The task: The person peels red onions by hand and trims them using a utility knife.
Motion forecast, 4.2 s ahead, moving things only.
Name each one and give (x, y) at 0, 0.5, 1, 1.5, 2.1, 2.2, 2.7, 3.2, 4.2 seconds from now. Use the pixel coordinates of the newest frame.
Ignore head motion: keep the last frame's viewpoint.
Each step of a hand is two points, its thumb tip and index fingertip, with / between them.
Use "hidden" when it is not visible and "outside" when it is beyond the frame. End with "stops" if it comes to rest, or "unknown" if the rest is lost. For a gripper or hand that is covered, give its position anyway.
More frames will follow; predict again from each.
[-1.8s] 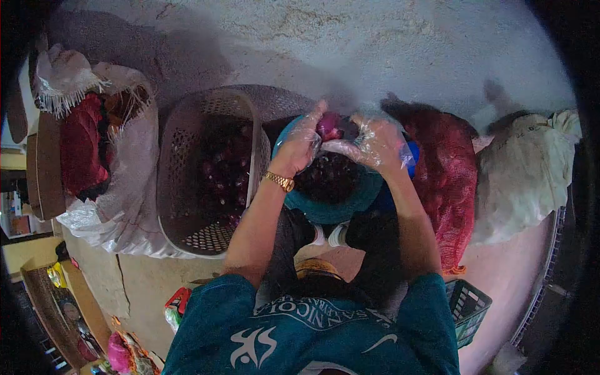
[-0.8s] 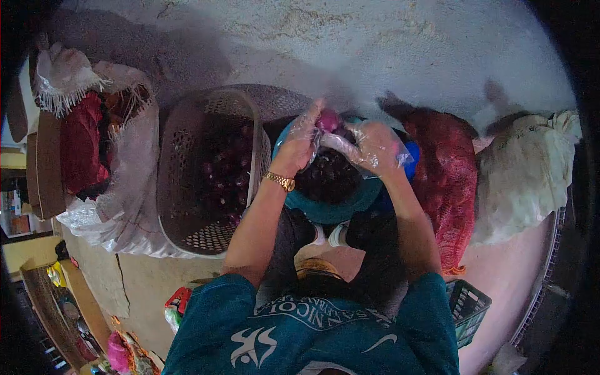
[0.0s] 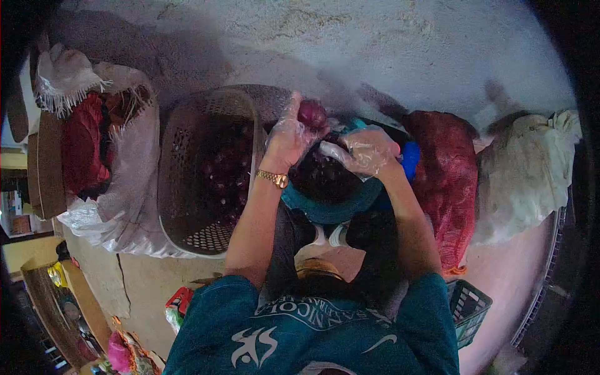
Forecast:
red onion: (312, 114) (312, 116) (313, 113) (313, 115) (317, 121) (317, 123) (312, 107) (233, 138) hidden
red utility knife: (336, 138) (340, 141) (344, 138) (344, 127) (347, 128) (347, 128) (376, 134) (346, 140) (337, 127)
left hand: (294, 94)/(316, 102) (290, 92)/(317, 102) (292, 90)/(317, 98) (288, 91)/(319, 99) (295, 94)/(317, 103) (296, 95)/(318, 103) (317, 108)/(317, 94) (218, 135)/(236, 118) (343, 144)/(348, 147)
right hand: (328, 155)/(351, 150) (329, 165)/(354, 150) (331, 160)/(352, 143) (335, 144)/(357, 120) (336, 144)/(358, 118) (336, 145)/(359, 120) (372, 107)/(365, 106) (353, 99)/(343, 110) (439, 262)/(438, 257)

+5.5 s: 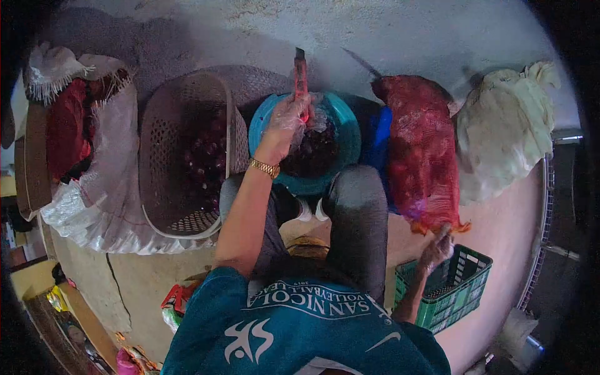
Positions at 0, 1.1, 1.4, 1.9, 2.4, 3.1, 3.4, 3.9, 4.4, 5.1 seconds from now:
red utility knife: (301, 84) (301, 84) (300, 83) (302, 82) (302, 82) (302, 84) (301, 79) (318, 86) (315, 98) (315, 103)
red onion: hidden hidden hidden hidden hidden (447, 232) (382, 129) (320, 119) (290, 110) (282, 109)
red mesh sack of onions: (421, 150) (420, 140) (421, 138) (422, 138) (422, 138) (420, 142) (415, 132) stops
left hand: (308, 98)/(314, 101) (309, 97)/(315, 102) (307, 96)/(312, 100) (309, 95)/(315, 100) (311, 96)/(316, 101) (312, 95)/(320, 102) (306, 90)/(316, 92) (320, 110)/(313, 110) (293, 101)/(295, 101) (294, 126)/(278, 97)
right hand: (443, 227)/(442, 225) (425, 187)/(424, 188) (422, 182)/(425, 185) (429, 189)/(433, 192) (428, 196)/(429, 194) (445, 228)/(447, 221) (387, 135)/(391, 116) (325, 82)/(310, 89) (324, 74)/(311, 84) (321, 79)/(308, 88)

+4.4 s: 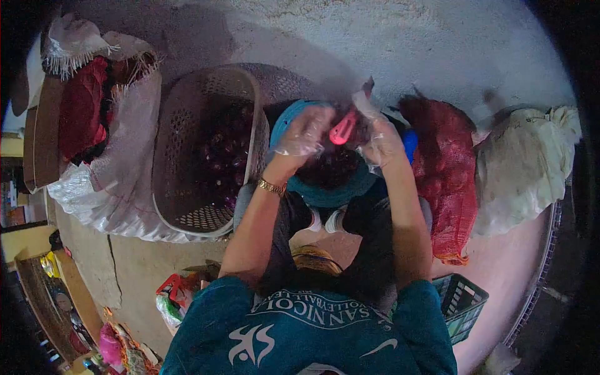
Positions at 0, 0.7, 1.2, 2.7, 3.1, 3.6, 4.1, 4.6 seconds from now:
red utility knife: (351, 116) (349, 122) (352, 135) (356, 110) (360, 114) (363, 128) (390, 134) (421, 143)
red onion: (323, 125) (314, 121) (296, 106) (320, 113) (314, 113) (299, 102) (309, 106) (320, 111)
left hand: (329, 116)/(328, 115) (324, 140)/(310, 107) (309, 129)/(290, 96) (335, 138)/(325, 99) (329, 140)/(317, 99) (316, 120)/(293, 91) (327, 124)/(308, 97) (297, 82)/(329, 95)
right hand: (363, 94)/(348, 101) (360, 98)/(343, 104) (341, 121)/(342, 121) (342, 104)/(344, 118) (351, 99)/(347, 102) (359, 105)/(355, 114) unknown

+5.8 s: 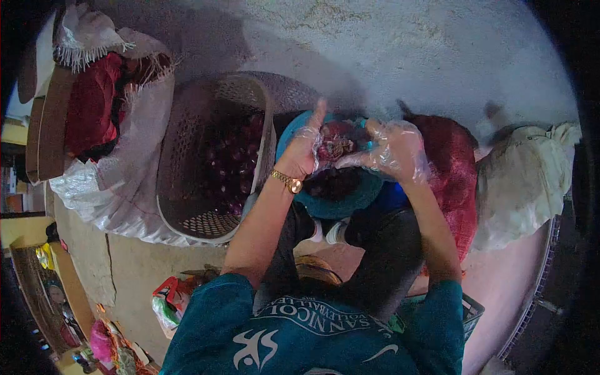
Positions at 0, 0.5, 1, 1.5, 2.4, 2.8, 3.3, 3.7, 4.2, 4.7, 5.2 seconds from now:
red onion: (334, 142) (332, 137) (326, 128) (318, 123) (329, 129) (313, 127) (327, 130) (310, 119) (313, 121) (321, 121) (313, 111)
left hand: (322, 101)/(349, 123) (326, 112)/(341, 118) (311, 112)/(323, 112) (300, 115)/(313, 109) (308, 113)/(326, 113) (290, 115)/(307, 113) (303, 111)/(326, 110) (290, 109)/(304, 106) (295, 108)/(309, 106) (299, 101)/(322, 99) (296, 102)/(308, 100)
right hand: (350, 160)/(375, 130) (346, 153)/(370, 127) (328, 143)/(357, 133) (324, 134)/(343, 134) (331, 141)/(350, 127) (315, 144)/(338, 136) (323, 149)/(351, 129) (315, 139)/(329, 134) (313, 141)/(335, 129) (323, 138)/(347, 124) (324, 130)/(324, 129)

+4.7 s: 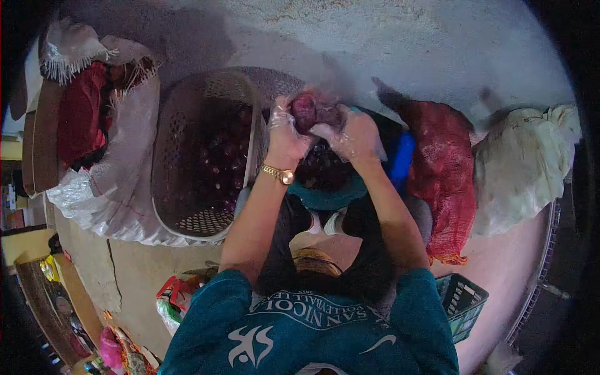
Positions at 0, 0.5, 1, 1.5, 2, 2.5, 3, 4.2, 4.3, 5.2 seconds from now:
red onion: (308, 111) (299, 102) (303, 106) (303, 108) (301, 109) (308, 108) (299, 104) (308, 107) (308, 106) (314, 106)
left hand: (284, 92)/(308, 89) (280, 94)/(294, 91) (286, 94)/(300, 93) (285, 89)/(303, 91) (287, 96)/(298, 97) (299, 89)/(311, 90) (283, 95)/(296, 94) (297, 89)/(298, 87) (297, 86)/(304, 86) (301, 93)/(302, 87)
right hand: (311, 128)/(336, 112) (311, 120)/(312, 119) (308, 117)/(321, 110) (307, 125)/(336, 103) (307, 122)/(327, 120) (314, 115)/(334, 114) (304, 117)/(318, 119) (322, 109)/(328, 118) (321, 107)/(333, 112) (326, 112)/(328, 121)

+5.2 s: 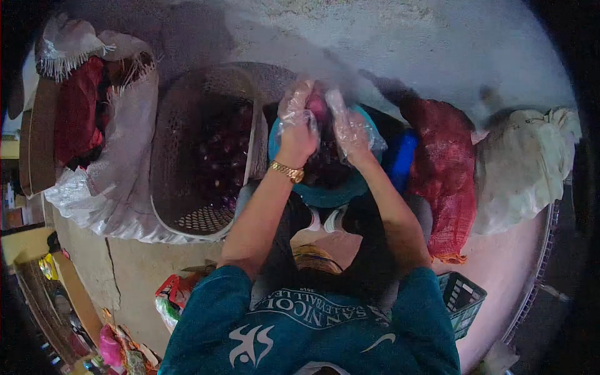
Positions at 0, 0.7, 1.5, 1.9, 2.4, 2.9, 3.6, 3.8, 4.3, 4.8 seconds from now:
red utility knife: hidden hidden hidden (372, 140) (344, 108) (343, 110) (341, 111) (340, 110) (339, 112) (368, 138)
red onion: (317, 103) (285, 89) (289, 89) (294, 90) (314, 100) (318, 107) (318, 112) (318, 111) (318, 109) (307, 102)
left hand: (305, 90)/(306, 84) (290, 84)/(281, 73) (264, 68)/(287, 73) (269, 70)/(294, 72) (292, 69)/(320, 79) (299, 70)/(329, 90) (300, 71)/(330, 94) (306, 75)/(326, 92) (312, 85)/(319, 92) (298, 80)/(308, 80)
right hand: (329, 109)/(330, 119) (345, 109)/(347, 109) (342, 110)/(366, 114) (353, 107)/(359, 103) (321, 129)/(353, 100) (324, 130)/(350, 102) (326, 135)/(349, 103) (323, 133)/(348, 106) (330, 128)/(351, 107) (341, 107)/(351, 103)

